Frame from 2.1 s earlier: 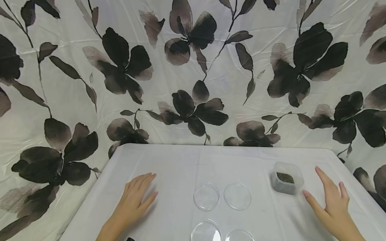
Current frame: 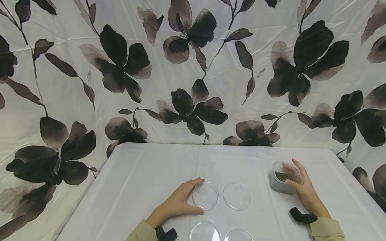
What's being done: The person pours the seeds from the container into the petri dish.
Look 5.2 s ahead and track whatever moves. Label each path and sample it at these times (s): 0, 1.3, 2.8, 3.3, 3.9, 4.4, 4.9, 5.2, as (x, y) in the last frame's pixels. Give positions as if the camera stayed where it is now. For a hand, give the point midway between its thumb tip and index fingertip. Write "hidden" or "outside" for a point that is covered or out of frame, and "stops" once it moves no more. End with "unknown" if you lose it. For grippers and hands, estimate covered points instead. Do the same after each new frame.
clear square plastic seed container: (285, 177) (282, 175) (266, 149) (252, 147) (237, 154) (228, 161) (223, 164) (221, 167)
right hand: (282, 168) (274, 170) (258, 147) (244, 146) (229, 153) (221, 159) (217, 162) (214, 164)

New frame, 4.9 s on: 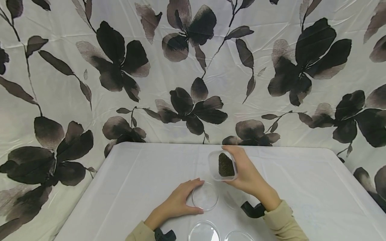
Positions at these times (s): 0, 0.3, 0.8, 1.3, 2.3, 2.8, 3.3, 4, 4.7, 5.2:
clear square plastic seed container: (223, 165) (220, 168) (217, 171) (215, 175) (212, 179) (210, 180) (210, 181) (209, 181) (211, 179) (212, 178)
right hand: (216, 163) (214, 164) (210, 167) (208, 170) (204, 176) (208, 175) (206, 175) (206, 175) (209, 173) (209, 173)

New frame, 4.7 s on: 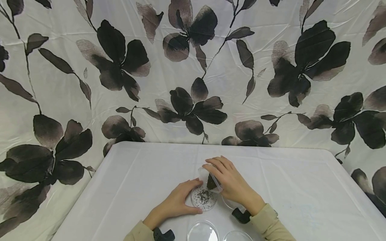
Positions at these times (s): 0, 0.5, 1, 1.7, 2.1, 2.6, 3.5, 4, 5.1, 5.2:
clear square plastic seed container: (210, 179) (211, 178) (213, 176) (219, 170) (237, 162) (258, 161) (266, 166) stops
right hand: (208, 173) (208, 173) (206, 172) (212, 167) (230, 159) (249, 158) (259, 162) (264, 157) (233, 186) (233, 190)

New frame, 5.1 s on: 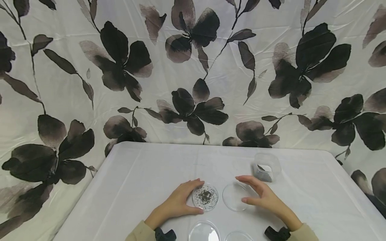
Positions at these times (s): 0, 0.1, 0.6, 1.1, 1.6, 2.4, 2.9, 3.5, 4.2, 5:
clear round petri dish lid: (236, 197) (236, 197) (235, 197) (233, 199) (232, 197) (220, 190) (212, 189) (209, 192) (205, 194) (203, 196)
right hand: (234, 187) (234, 190) (229, 195) (225, 198) (225, 194) (211, 185) (203, 184) (201, 187) (195, 190) (192, 198)

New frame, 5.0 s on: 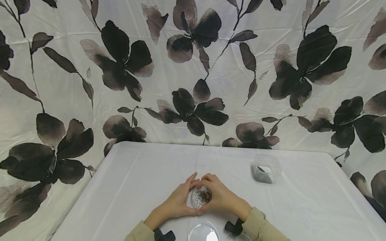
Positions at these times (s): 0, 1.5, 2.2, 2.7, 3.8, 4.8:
clear round petri dish base: (204, 197) (204, 197) (193, 195) (175, 192) (168, 192) (168, 192)
clear round petri dish lid: (203, 197) (204, 197) (193, 195) (175, 191) (168, 191) (168, 191)
left hand: (194, 190) (197, 195) (186, 193) (168, 190) (179, 213) (201, 230)
right hand: (191, 199) (206, 187) (208, 183) (222, 186) (268, 188) (262, 166)

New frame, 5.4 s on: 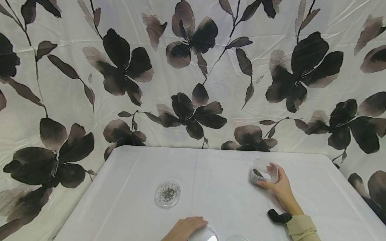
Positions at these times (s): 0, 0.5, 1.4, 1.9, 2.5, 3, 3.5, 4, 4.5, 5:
clear square plastic seed container: (264, 173) (258, 172) (235, 181) (222, 196) (214, 210) (209, 216) stops
right hand: (258, 171) (251, 170) (228, 180) (215, 193) (206, 204) (205, 210) (206, 210) (201, 213) stops

